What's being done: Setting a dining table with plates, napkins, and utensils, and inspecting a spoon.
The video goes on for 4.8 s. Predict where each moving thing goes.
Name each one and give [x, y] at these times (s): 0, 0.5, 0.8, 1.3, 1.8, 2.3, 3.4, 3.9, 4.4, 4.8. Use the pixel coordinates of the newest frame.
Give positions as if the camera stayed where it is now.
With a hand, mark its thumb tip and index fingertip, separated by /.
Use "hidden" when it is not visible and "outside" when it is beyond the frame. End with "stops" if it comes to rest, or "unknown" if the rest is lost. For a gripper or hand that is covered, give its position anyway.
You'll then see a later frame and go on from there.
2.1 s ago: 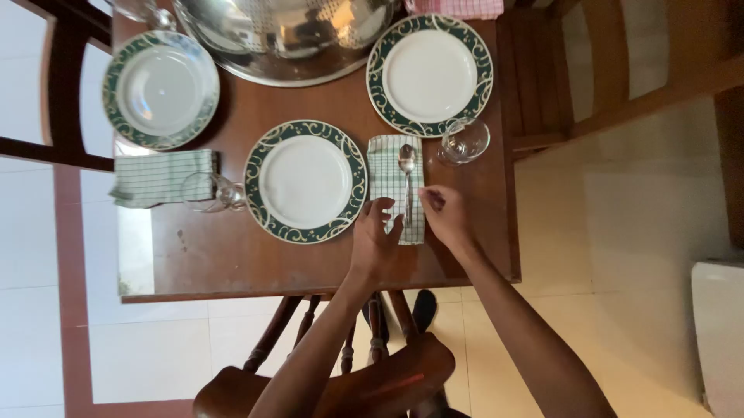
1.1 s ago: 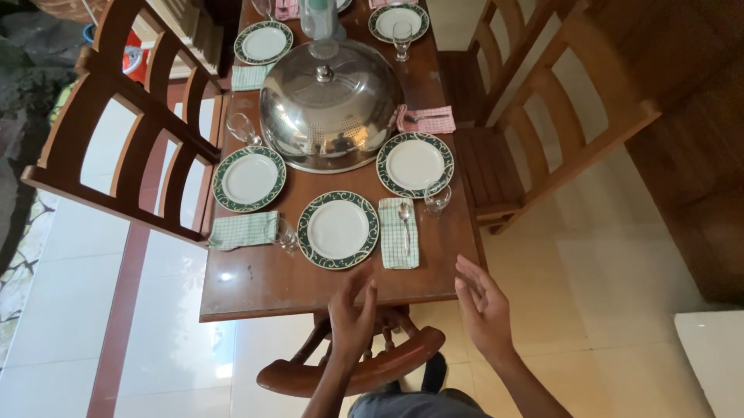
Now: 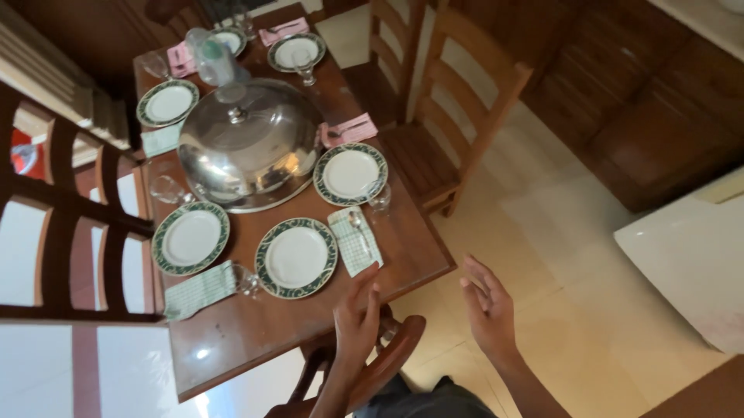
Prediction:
left hand: [374, 287]/[373, 266] [424, 292]/[424, 272] [466, 306]/[469, 286] [505, 326]/[508, 302] [555, 330]/[555, 304] [574, 311]/[568, 282] [663, 142]/[647, 126] [679, 73]/[665, 61] [645, 29]/[628, 19] outside
right hand: [465, 281]/[468, 260] [518, 312]/[522, 289] [559, 342]/[566, 319] [606, 383]/[618, 361] [659, 389]/[667, 365] [681, 363]/[685, 340] outside outside [726, 28]/[720, 16] outside

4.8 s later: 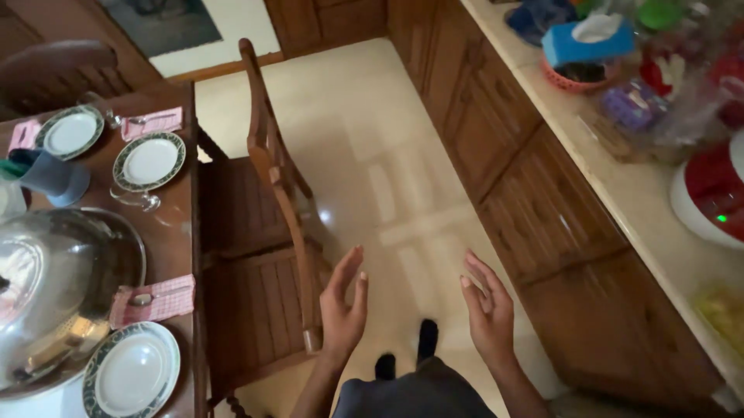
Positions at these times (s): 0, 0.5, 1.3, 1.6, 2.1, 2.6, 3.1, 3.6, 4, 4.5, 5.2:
left hand: [363, 274]/[356, 249] [371, 175]/[358, 158] [357, 80]/[349, 68] [365, 45]/[355, 35] [373, 12]/[361, 8] outside outside outside outside outside outside
right hand: [466, 282]/[469, 259] [456, 165]/[453, 150] [425, 77]/[423, 66] [429, 44]/[426, 38] [427, 2]/outside outside outside outside outside outside outside

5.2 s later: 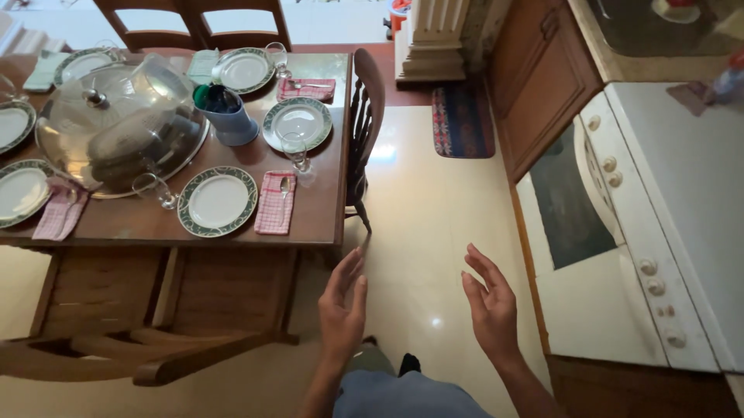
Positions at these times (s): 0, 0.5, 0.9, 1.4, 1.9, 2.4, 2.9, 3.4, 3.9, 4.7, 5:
left hand: [364, 279]/[355, 252] [399, 196]/[389, 179] [390, 135]/[384, 120] [382, 87]/[373, 78] [387, 32]/[376, 26] [360, 1]/outside [311, 17]/[297, 17] [263, 35]/[249, 38] [224, 40]/[211, 45] [144, 71]/[136, 70] [132, 80]/[127, 81]
right hand: [466, 276]/[469, 251] [474, 187]/[472, 171] [449, 130]/[449, 117] [432, 81]/[430, 73] [427, 16]/[422, 8] outside outside [266, 4]/[253, 4] [229, 13]/[215, 14] [158, 50]/[150, 50] [148, 65]/[142, 67]

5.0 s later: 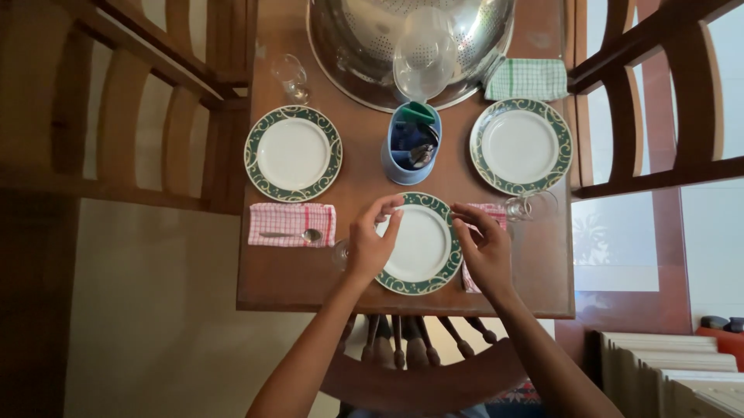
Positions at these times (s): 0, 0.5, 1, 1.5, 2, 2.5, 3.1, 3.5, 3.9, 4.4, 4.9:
metal spoon: hidden hidden [420, 164] [415, 165] [408, 180] [397, 283] [395, 408] outside outside outside outside
left hand: [399, 211]/[398, 199] [413, 170]/[409, 161] [409, 172]/[408, 167] [404, 174]/[403, 169] [398, 189]/[395, 182] [393, 287]/[388, 282] outside outside outside outside outside
right hand: [457, 223]/[455, 206] [434, 175]/[436, 165] [431, 171]/[435, 164] [425, 171]/[428, 166] [422, 186]/[420, 178] [400, 290]/[403, 275] [399, 417]/[395, 400] outside/[402, 408] outside/[409, 412] outside outside

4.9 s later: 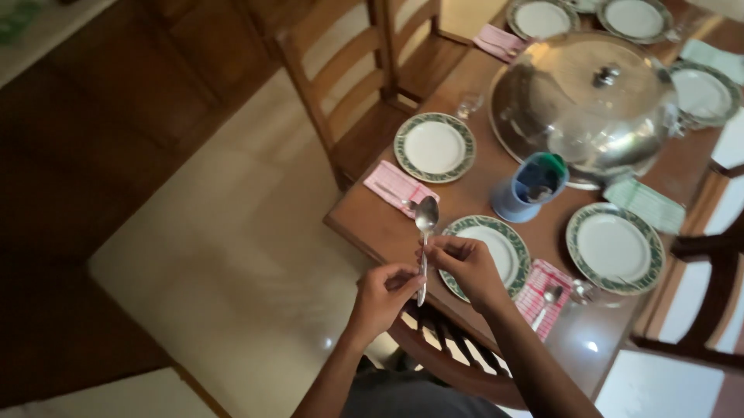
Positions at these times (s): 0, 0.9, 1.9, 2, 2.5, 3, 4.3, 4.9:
metal spoon: [424, 248] [217, 307] [157, 242] [145, 227] [89, 161] [82, 82] outside outside
left hand: [421, 279]/[420, 277] [220, 342]/[226, 334] [157, 267]/[167, 264] [144, 253]/[154, 249] [80, 184]/[92, 182] [77, 100]/[87, 102] outside outside
right hand: [431, 250]/[423, 246] [226, 310]/[226, 304] [170, 241]/[169, 237] [161, 227]/[161, 223] [102, 163]/[105, 161] [94, 84]/[97, 85] outside outside

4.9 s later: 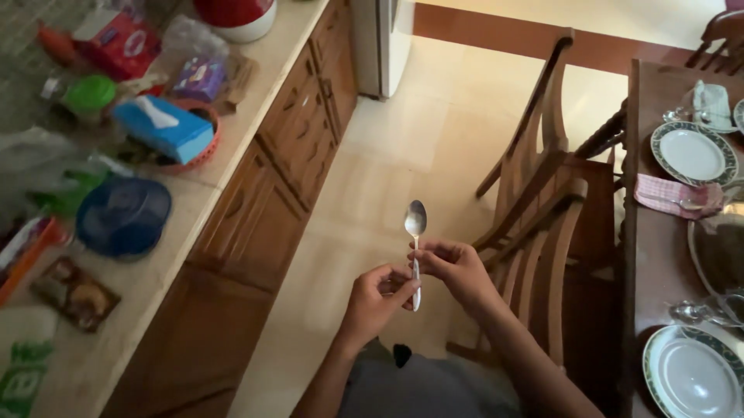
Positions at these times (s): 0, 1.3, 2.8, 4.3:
metal spoon: [416, 253] [455, 88] outside outside
left hand: [415, 281]/[413, 278] [449, 102]/[447, 105] outside outside
right hand: [422, 252]/[414, 252] [459, 87]/[454, 91] outside outside

